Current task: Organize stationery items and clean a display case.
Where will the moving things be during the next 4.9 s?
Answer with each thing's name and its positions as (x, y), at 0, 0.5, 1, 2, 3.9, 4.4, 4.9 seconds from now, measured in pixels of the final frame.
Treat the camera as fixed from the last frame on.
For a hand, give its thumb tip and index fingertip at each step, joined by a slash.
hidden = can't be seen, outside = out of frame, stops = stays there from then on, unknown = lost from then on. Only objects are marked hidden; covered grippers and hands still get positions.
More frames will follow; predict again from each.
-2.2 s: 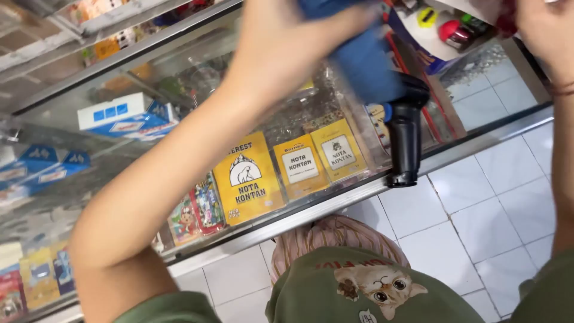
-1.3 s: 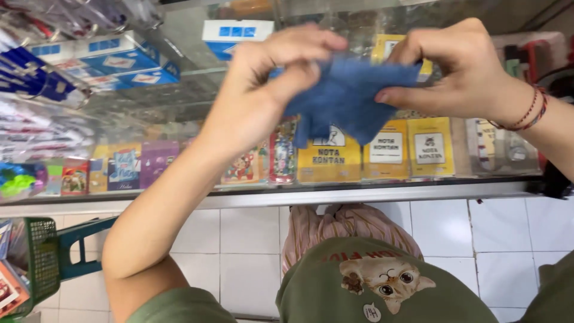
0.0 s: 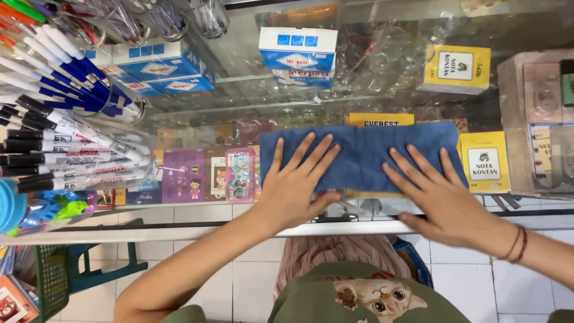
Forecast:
blue cloth: (361, 158) (331, 31) (303, 7) outside (286, 67) (285, 70) (283, 72)
left hand: (338, 201)/(336, 150) (341, 48)/(323, 14) outside unknown
right hand: (397, 216)/(386, 165) (349, 75)/(346, 32) (368, 18)/outside (555, 6)/(546, 2) (306, 102)/(300, 73) unknown

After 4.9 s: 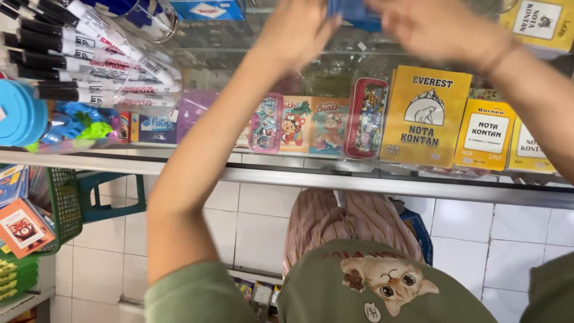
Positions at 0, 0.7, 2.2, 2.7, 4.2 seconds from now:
blue cloth: (354, 13) (376, 172) (372, 190) (196, 165) (527, 188)
right hand: (384, 24)/(383, 16) (456, 205)/(418, 188) (387, 206)/(378, 199) (239, 186)/(223, 172) (557, 224)/(561, 207)

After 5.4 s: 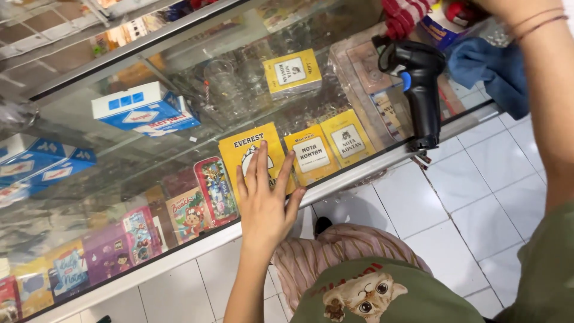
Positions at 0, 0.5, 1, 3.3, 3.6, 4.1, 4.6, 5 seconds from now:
red cloth with white stripes: (405, 15) (339, 58) (279, 96) (262, 74) (255, 144) (201, 241) (126, 153) (121, 163)
left hand: (304, 189)/(291, 154) (306, 186)/(296, 148) (183, 181)/(168, 150) (252, 80)/(250, 63) (257, 179)/(253, 148) (189, 284)/(182, 249) (120, 170)/(99, 143) (117, 187)/(98, 164)

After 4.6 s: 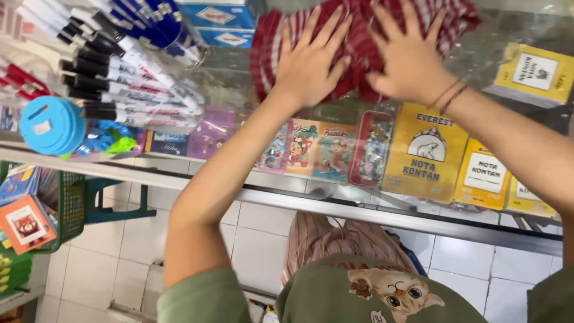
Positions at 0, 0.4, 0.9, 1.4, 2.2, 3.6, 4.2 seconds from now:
red cloth with white stripes: (359, 45) (347, 51) (296, 60) (284, 51) (384, 182) (356, 183) (237, 213)
left hand: (347, 61)/(347, 18) (329, 77)/(328, 41) (291, 74)/(281, 36) unknown
right hand: (369, 84)/(367, 29) (364, 80)/(353, 32) (314, 95)/(309, 53) (298, 61)/(302, 41) (421, 211)/(410, 193) (372, 209)/(370, 195) (277, 224)/(253, 201)

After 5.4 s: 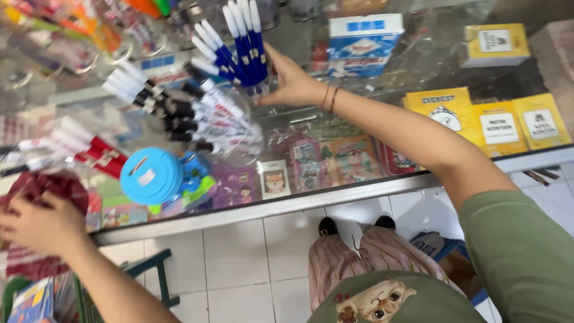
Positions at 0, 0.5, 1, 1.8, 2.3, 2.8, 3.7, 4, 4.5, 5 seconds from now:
blue cloth: hidden hidden outside outside outside outside (332, 211) (304, 251) (369, 280) (307, 275)
red cloth with white stripes: (45, 215) (37, 189) stops
glass mug of blue markers: (247, 67) (409, 108) outside outside outside outside (395, 209) (383, 183) (345, 204) (376, 236)
right hand: (260, 103)/(253, 36) (401, 154)/(403, 87) outside/(551, 170) outside outside (561, 172)/(504, 128) (370, 225)/(367, 176) (357, 217)/(380, 161) (351, 187)/(324, 170) (448, 228)/(350, 180)

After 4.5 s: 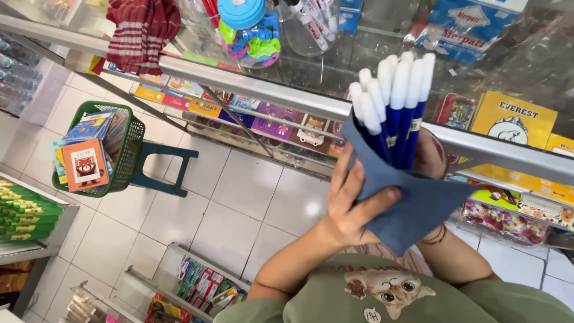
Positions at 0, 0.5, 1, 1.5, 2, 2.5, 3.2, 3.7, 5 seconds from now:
blue cloth: (405, 196) (343, 184) (390, 207) (374, 183) (454, 211) (392, 193) (390, 71) (378, 88) hidden
red cloth with white stripes: (142, 32) (142, 32) (142, 32) (142, 32) (142, 32) (142, 32) (142, 32) (142, 32) (371, 187)
glass mug of blue markers: (402, 148) (427, 170) (395, 164) (459, 160) (455, 157) (474, 179) (488, 113) (440, 103) (343, 135)
left hand: (405, 226)/(392, 186) (356, 209)/(354, 179) (395, 220)/(360, 195) (390, 207)/(381, 178) (465, 242)/(435, 199) (403, 214)/(387, 185) (409, 115)/(398, 90) (295, 121)/(281, 113) (353, 211)/(362, 200)
right hand: (414, 137)/(393, 117) (497, 193)/(418, 129) (398, 182)/(397, 141) (521, 182)/(448, 150) (462, 208)/(442, 148) (506, 229)/(455, 149) (500, 125)/(498, 104) (463, 117)/(449, 92) (271, 217)/(261, 162)

